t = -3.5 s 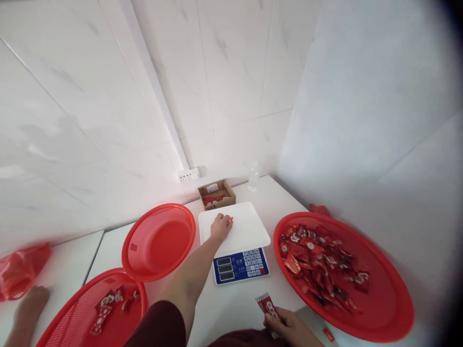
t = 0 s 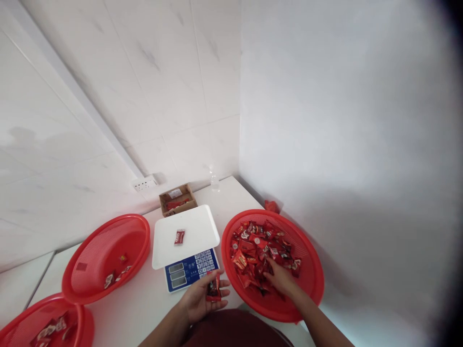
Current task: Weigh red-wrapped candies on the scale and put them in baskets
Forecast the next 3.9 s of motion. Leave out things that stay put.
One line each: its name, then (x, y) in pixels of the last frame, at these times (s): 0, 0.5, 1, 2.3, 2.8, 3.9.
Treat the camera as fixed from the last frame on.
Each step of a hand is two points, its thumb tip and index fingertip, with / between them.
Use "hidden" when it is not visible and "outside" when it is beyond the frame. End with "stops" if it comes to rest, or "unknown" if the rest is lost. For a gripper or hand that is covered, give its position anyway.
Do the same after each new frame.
dark red wrapped candy: (213, 287) (226, 285) (223, 296) (214, 312) (192, 317) (175, 317)
left hand: (216, 270)/(222, 271) (227, 268)/(232, 269) (227, 276)/(230, 278) (218, 292)/(221, 293) (199, 294)/(203, 295) (183, 292)/(186, 290)

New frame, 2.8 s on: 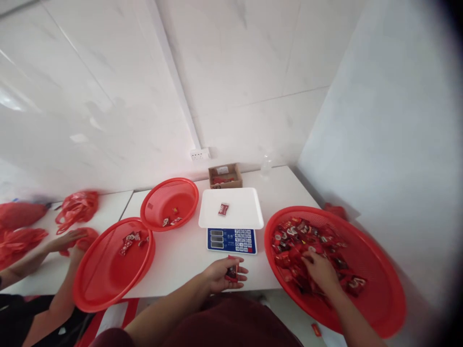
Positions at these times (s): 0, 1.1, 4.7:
dark red wrapped candy: (231, 273) (217, 266) hidden
large red-and-yellow packet: hidden (231, 251) (236, 212)
left hand: (240, 259)/(242, 261) (226, 251)/(228, 251) unknown
right hand: (304, 256)/(300, 256) (226, 254)/(224, 254) (300, 249)/(309, 242)

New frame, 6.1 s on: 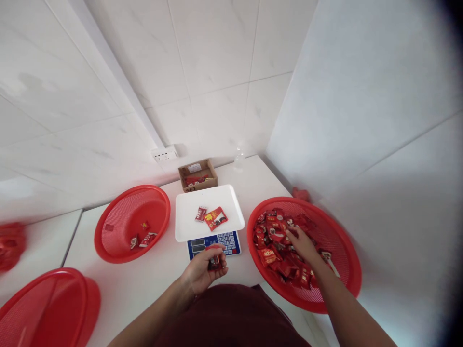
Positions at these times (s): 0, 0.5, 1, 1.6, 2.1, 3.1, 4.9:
dark red wrapped candy: (215, 259) (211, 265) (214, 263) (212, 262) (235, 252) (193, 224) (203, 228)
orange-red wrapped candy: hidden hidden hidden (292, 236) (261, 241) (241, 244) (277, 252)
left hand: (221, 251)/(222, 248) (217, 256)/(218, 253) (220, 254)/(222, 252) (217, 255)/(219, 253) (245, 248)/(245, 239) (192, 223)/(190, 219) unknown
right hand: (287, 231)/(287, 228) (275, 234)/(277, 231) (269, 231)/(272, 227) (287, 236)/(289, 234) (255, 242)/(256, 239) (238, 248)/(239, 246) (271, 253)/(274, 251)

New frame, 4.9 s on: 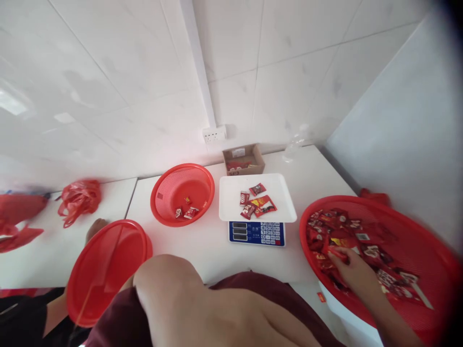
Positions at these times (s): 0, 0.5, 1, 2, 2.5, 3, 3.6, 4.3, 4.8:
orange-red wrapped candy: (338, 254) (328, 256) (335, 256) (281, 200) hidden hidden hidden (286, 195) hidden
right hand: (329, 253)/(332, 252) (320, 254)/(324, 253) (329, 255)/(331, 252) (279, 201)/(275, 199) (262, 193)/(260, 190) unknown

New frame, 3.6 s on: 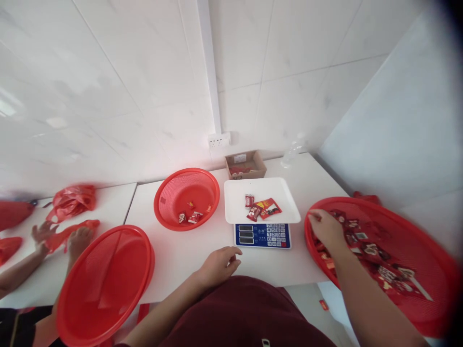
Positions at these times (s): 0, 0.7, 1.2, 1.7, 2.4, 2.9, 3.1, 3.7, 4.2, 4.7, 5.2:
orange-red wrapped candy: hidden (290, 197) hidden hidden (286, 216) (262, 220) (254, 220) (267, 218) stops
red candy with white print: hidden hidden hidden (359, 233) (259, 209) stops
left hand: (237, 262)/(242, 255) (237, 263)/(242, 256) (243, 261)/(248, 255) (244, 264)/(249, 258) (238, 268)/(242, 259) stops
right hand: (312, 216)/(307, 213) (287, 198)/(288, 191) unknown

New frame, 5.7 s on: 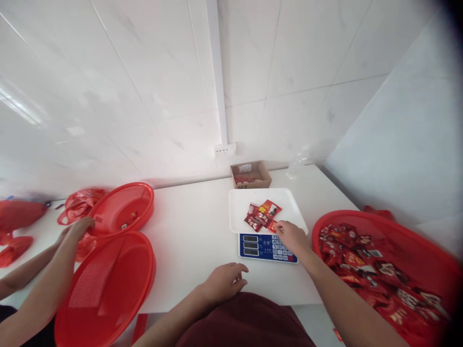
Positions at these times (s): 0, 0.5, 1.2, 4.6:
red plastic basket: (105, 289) (105, 289) (179, 225) (199, 210)
left hand: (243, 282)/(249, 273) (191, 244)/(191, 231) (191, 230)/(184, 220) (276, 246)/(277, 237)
right hand: (278, 226)/(276, 229) (318, 260)/(327, 251) (321, 273)/(326, 266) (357, 261)/(350, 263)

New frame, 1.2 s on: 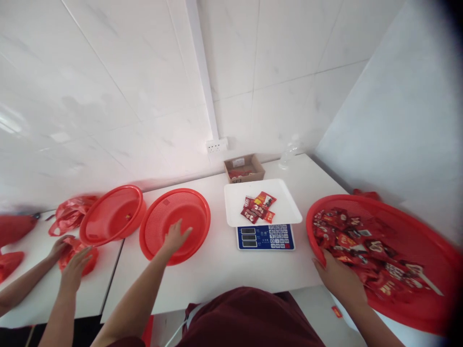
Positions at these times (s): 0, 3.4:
red plastic basket: (175, 226) (195, 209)
left hand: (189, 229)/(181, 220) (273, 236)/(273, 227)
right hand: (317, 257)/(321, 250) (349, 242)/(343, 244)

